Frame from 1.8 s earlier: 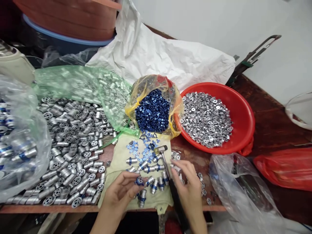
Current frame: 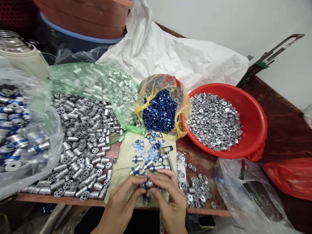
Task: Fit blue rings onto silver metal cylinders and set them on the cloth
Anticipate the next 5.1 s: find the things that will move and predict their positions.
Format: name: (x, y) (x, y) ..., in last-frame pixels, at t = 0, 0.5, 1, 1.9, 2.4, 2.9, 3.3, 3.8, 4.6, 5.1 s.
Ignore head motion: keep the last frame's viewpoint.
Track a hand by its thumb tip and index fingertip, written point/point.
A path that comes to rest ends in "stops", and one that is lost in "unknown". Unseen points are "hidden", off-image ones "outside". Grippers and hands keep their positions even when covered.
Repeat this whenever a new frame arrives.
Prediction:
silver cylinder with blue ring: (146, 184) (161, 200) (149, 206) (144, 184) (145, 185) (142, 173) hidden hidden hidden hidden
silver cylinder with blue ring: hidden hidden hidden hidden hidden hidden hidden hidden (144, 183) (140, 176)
left hand: (143, 186)/(147, 184) (144, 194)/(148, 186) (154, 208)/(152, 210) (145, 186)/(146, 180) (145, 189)/(147, 184) (143, 182)/(144, 177) (116, 137)/(118, 134) (117, 144)/(118, 144) (145, 184)/(143, 184) (141, 177)/(139, 175)
right hand: (152, 186)/(150, 180) (151, 206)/(152, 194) (147, 214)/(146, 195) (157, 181)/(155, 178) (153, 184)/(149, 181) (150, 171)/(153, 158) (148, 136)/(147, 139) (153, 164)/(151, 167) (149, 186)/(147, 181) (194, 167)/(190, 164)

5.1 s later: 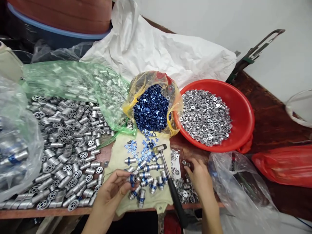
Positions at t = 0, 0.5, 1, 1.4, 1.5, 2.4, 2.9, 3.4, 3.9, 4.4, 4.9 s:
silver cylinder with blue ring: (132, 179) (138, 182) (137, 182) (138, 182) (138, 183) (139, 199) (135, 186) (135, 184) (137, 188) (135, 199) (122, 167)
left hand: (132, 180)/(131, 178) (137, 181)/(136, 181) (136, 182)/(135, 182) (135, 181)/(136, 183) (135, 181)/(136, 184) (139, 197)/(139, 196) (137, 187)/(137, 182) (135, 185)/(135, 181) (135, 190)/(137, 184) (136, 202)/(135, 203) (109, 154)/(108, 147)
right hand: (187, 164)/(184, 161) (169, 172)/(167, 169) (149, 184)/(146, 180) (144, 181)/(141, 178) (145, 182)/(141, 178) (150, 196)/(150, 184) (179, 165)/(175, 164) (146, 187)/(142, 179) (143, 188)/(140, 184) (131, 206)/(134, 190) (147, 132)/(146, 134)

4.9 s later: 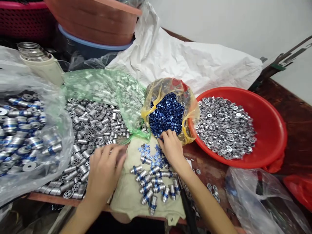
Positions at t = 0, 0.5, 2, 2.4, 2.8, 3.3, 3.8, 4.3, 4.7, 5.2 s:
silver cylinder with blue ring: hidden hidden (150, 194) (150, 193) (151, 195) (156, 212) (159, 220) (151, 198) (147, 188) (149, 193)
left hand: (125, 156)/(124, 149) (116, 147)/(118, 143) (148, 189)/(148, 190) (147, 189)/(146, 189) (146, 191)/(145, 191) (151, 205)/(152, 202) (163, 223)/(161, 224) (156, 198)/(156, 192) (148, 190)/(147, 186) (149, 197)/(149, 191)
right hand: (161, 138)/(160, 139) (168, 164)/(166, 166) (190, 182)/(188, 175) (166, 196)/(166, 188) (157, 198)/(154, 191) (158, 226)/(150, 204) (156, 227)/(154, 222) (191, 178)/(188, 171) (158, 193)/(154, 187) (158, 188)/(156, 190)

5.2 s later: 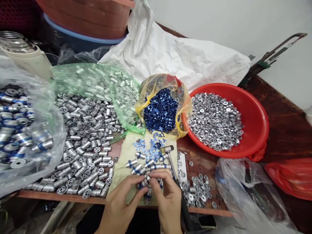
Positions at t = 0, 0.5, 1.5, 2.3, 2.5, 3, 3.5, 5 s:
small mallet with black handle: (176, 179) (175, 179) (143, 208) (162, 197) (164, 202) (148, 210) (165, 192) hidden
silver cylinder with blue ring: (144, 183) (123, 188) (125, 182) hidden hidden hidden hidden hidden
silver cylinder with blue ring: hidden hidden hidden (127, 166) (130, 163) (128, 184) hidden hidden
left hand: (144, 186)/(144, 181) (127, 189)/(130, 184) (124, 185)/(124, 184) (113, 167)/(110, 157) (130, 165)/(131, 163) (124, 182)/(134, 179) (133, 158)/(136, 154) unknown
right hand: (153, 178)/(151, 180) (172, 179)/(172, 174) (152, 209)/(141, 189) (162, 200)/(157, 180) (162, 201)/(156, 182) (152, 209)/(142, 192) (167, 194)/(162, 176) unknown

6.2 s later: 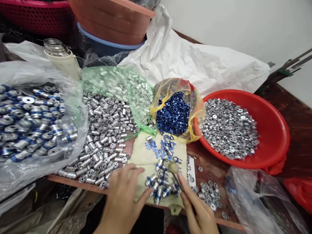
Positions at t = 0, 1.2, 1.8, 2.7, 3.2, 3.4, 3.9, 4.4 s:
small mallet with black handle: (184, 194) (198, 196) (179, 202) (186, 202) (170, 211) (173, 211) (194, 210) (181, 218)
silver cylinder with blue ring: hidden hidden hidden (157, 182) (147, 181) (137, 174) hidden hidden
silver cylinder with blue ring: hidden hidden hidden (163, 199) (163, 199) (163, 199) (153, 184) (149, 181)
right hand: (185, 198)/(180, 177) (197, 199)/(196, 180) (177, 204)/(174, 183) (184, 202)/(181, 182) (173, 213)/(164, 190) (181, 214)/(173, 191) (189, 210)/(187, 187) (174, 212)/(165, 190)

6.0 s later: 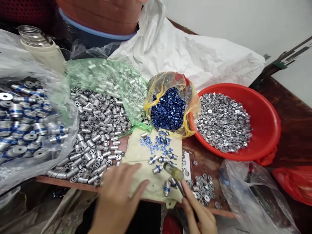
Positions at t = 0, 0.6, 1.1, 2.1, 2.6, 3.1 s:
small mallet with black handle: (187, 200) (171, 206) (177, 208) (174, 204) (173, 202) (192, 195)
silver cylinder with blue ring: (157, 170) (146, 177) (127, 168) hidden hidden hidden
silver cylinder with blue ring: (153, 159) (153, 159) (153, 159) (150, 175) (148, 176) hidden
right hand: (188, 203)/(185, 183) (172, 209)/(165, 188) (181, 207)/(175, 185) unknown

